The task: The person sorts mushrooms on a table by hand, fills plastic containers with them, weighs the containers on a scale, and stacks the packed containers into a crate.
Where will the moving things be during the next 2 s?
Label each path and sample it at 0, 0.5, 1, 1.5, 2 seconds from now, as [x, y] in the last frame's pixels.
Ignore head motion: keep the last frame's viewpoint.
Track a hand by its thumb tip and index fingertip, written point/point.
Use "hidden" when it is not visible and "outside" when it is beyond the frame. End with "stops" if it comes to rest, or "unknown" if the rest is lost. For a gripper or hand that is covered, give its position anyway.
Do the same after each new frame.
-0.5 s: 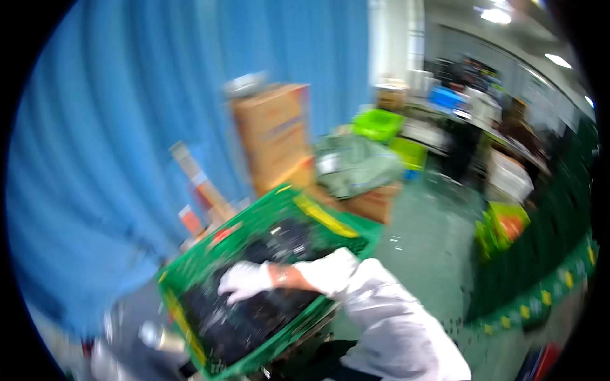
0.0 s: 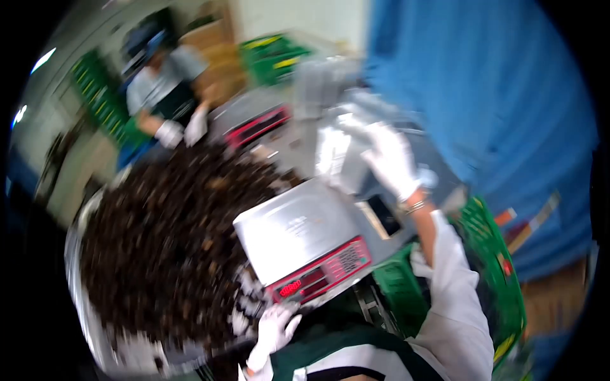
clear plastic clamshell container: [351, 148] [359, 149] [284, 226] [246, 238] hidden
left hand: [300, 319]/[297, 308] [236, 344]/[230, 339] [198, 338]/[194, 333] [186, 350]/[186, 345] [204, 360]/[200, 355]
right hand: [366, 153]/[367, 128] [380, 125]/[389, 126] [311, 269]/[311, 259] [217, 295]/[210, 289] [188, 311]/[189, 305]

